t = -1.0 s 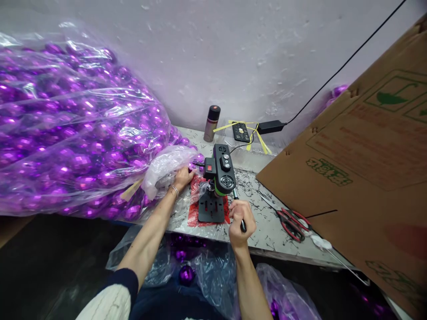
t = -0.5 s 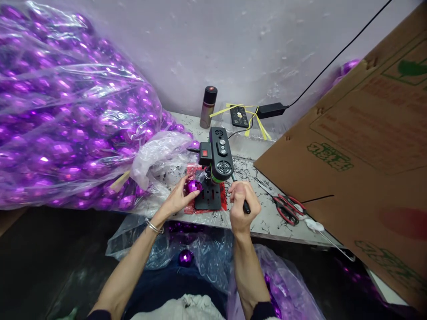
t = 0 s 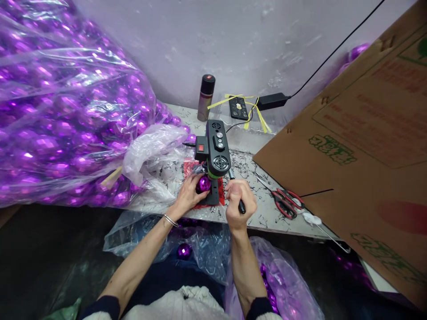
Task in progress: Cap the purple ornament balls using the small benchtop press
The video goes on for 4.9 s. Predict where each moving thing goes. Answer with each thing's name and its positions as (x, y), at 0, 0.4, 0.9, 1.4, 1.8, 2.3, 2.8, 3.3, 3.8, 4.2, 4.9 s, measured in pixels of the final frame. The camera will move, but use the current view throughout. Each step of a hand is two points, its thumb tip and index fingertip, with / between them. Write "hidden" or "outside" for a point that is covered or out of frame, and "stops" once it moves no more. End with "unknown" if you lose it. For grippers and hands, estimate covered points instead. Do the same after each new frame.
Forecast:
black press lever handle: (241, 204) (240, 205) (241, 207) (233, 210) (233, 210) (232, 210) (245, 201) (237, 206) (236, 206) (238, 205) (244, 201)
purple ornament ball: (204, 184) (205, 185) (207, 183) (208, 183) (207, 184) (206, 186) (202, 190) (189, 232) hidden hidden hidden
purple ornament ball: hidden hidden hidden hidden hidden hidden hidden hidden hidden (184, 180) (203, 184)
right hand: (234, 186)/(225, 199) (233, 187)/(225, 199) (233, 188)/(224, 199) (229, 197)/(220, 203) (229, 199)/(220, 203) (231, 199)/(222, 204) (238, 183)/(228, 198) (233, 189)/(223, 201) (232, 190)/(222, 201) (234, 188)/(223, 200) (238, 180)/(229, 196)

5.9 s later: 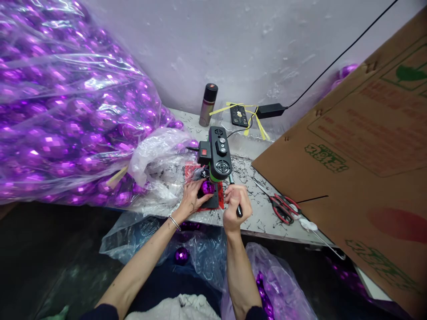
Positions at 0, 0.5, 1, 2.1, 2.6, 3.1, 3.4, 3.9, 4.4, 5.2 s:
right hand: (234, 192)/(224, 202) (230, 199)/(220, 205) (229, 200)/(220, 205) (235, 193)/(224, 202) (231, 200)/(220, 206) (231, 200)/(220, 207) (237, 191)/(225, 200) (230, 200)/(221, 206) (230, 201)/(220, 206) (233, 197)/(222, 205)

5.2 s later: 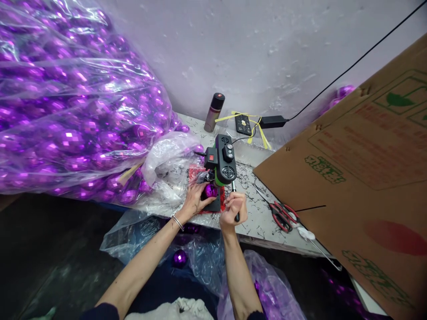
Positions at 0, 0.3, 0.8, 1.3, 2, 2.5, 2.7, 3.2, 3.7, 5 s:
black press lever handle: (237, 215) (234, 216) (246, 210) (246, 209) (243, 211) (241, 212) (243, 210) (247, 207) (248, 206) (234, 215)
purple ornament ball: (210, 191) (210, 191) (210, 192) (199, 221) hidden hidden hidden hidden hidden hidden
purple ornament ball: hidden hidden hidden hidden hidden hidden (182, 175) (202, 193) (210, 190) (211, 192)
left hand: (213, 197)/(210, 184) (213, 198)/(209, 184) (213, 198)/(210, 184) (198, 232)/(198, 212) (186, 171)/(185, 170) unknown
right hand: (237, 201)/(226, 208) (234, 205)/(223, 210) (245, 191)/(232, 204) (244, 191)/(232, 202) (241, 193)/(229, 203) (240, 195)/(228, 204) (242, 192)/(230, 203) (245, 188)/(234, 202) (244, 188)/(233, 201) (234, 204)/(224, 209)

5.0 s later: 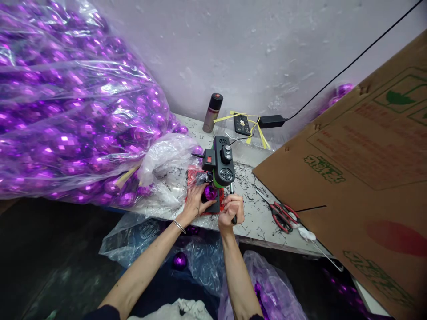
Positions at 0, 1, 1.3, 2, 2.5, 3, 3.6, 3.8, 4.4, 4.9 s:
black press lever handle: (234, 217) (244, 213) (242, 215) (239, 215) (245, 211) (243, 213) (235, 216) stops
purple ornament ball: (210, 193) (199, 240) hidden hidden hidden hidden hidden hidden hidden hidden
purple ornament ball: hidden hidden hidden hidden (200, 192) (208, 192) stops
left hand: (214, 200)/(209, 185) (197, 247)/(204, 227) (191, 217)/(193, 215) (177, 164)/(172, 165) (206, 195)/(201, 182) (213, 199)/(207, 185) stops
right hand: (234, 205)/(223, 211) (243, 195)/(230, 205) (240, 196)/(228, 206) (238, 199)/(227, 210) (242, 194)/(229, 204) (240, 195)/(229, 207) (235, 204)/(223, 210) stops

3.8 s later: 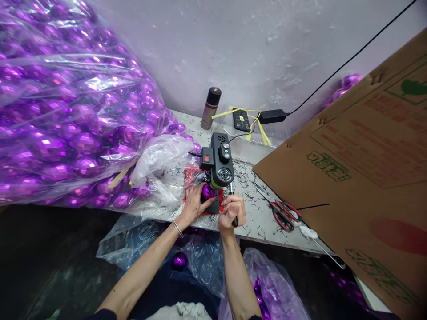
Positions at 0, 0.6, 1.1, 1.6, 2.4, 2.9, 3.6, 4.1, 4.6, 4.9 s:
black press lever handle: (234, 219) (234, 218) (234, 218) (247, 213) (239, 218) (236, 217) (237, 217) (243, 215) stops
purple ornament ball: (208, 192) (209, 192) (209, 192) (204, 211) hidden hidden hidden hidden hidden hidden
purple ornament ball: hidden hidden hidden hidden hidden (189, 170) (189, 172) (192, 193) (206, 192) (209, 192)
left hand: (212, 197)/(207, 184) (212, 198)/(207, 184) (212, 197)/(207, 184) (204, 220)/(204, 203) (165, 159)/(167, 158) (173, 162)/(174, 159) (194, 171)/(189, 165) (193, 191)/(190, 182) (210, 199)/(204, 185) (212, 199)/(207, 184)
right hand: (234, 206)/(223, 212) (232, 207)/(222, 213) (233, 208)/(221, 212) (243, 194)/(230, 207) (237, 200)/(226, 211) (236, 201)/(225, 212) (236, 201)/(224, 210) (242, 195)/(229, 207) (244, 191)/(231, 206) (241, 195)/(230, 207)

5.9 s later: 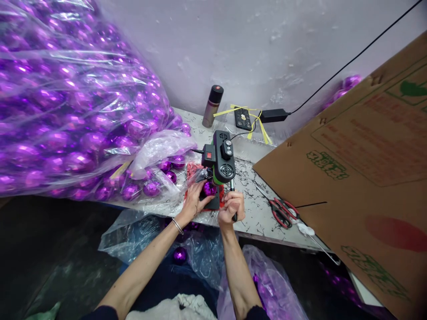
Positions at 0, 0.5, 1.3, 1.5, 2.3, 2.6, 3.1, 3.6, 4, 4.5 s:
black press lever handle: (234, 213) (230, 214) (239, 213) (239, 213) (253, 203) (251, 206) (242, 212) (234, 215) (234, 214) (243, 211)
purple ornament ball: (209, 188) (209, 190) (188, 246) hidden hidden hidden hidden hidden hidden hidden
purple ornament ball: hidden hidden hidden (174, 182) (203, 194) (208, 189) stops
left hand: (213, 196)/(208, 181) (213, 194)/(209, 180) (173, 176)/(172, 172) (175, 186)/(174, 172) (208, 200)/(200, 186) (211, 198)/(205, 182) stops
right hand: (234, 203)/(223, 208) (232, 202)/(222, 208) (238, 197)/(226, 206) (237, 197)/(226, 206) (249, 182)/(236, 199) (248, 185)/(235, 201) (239, 194)/(228, 205) (233, 202)/(223, 208) (233, 203)/(223, 208) (243, 193)/(230, 204)

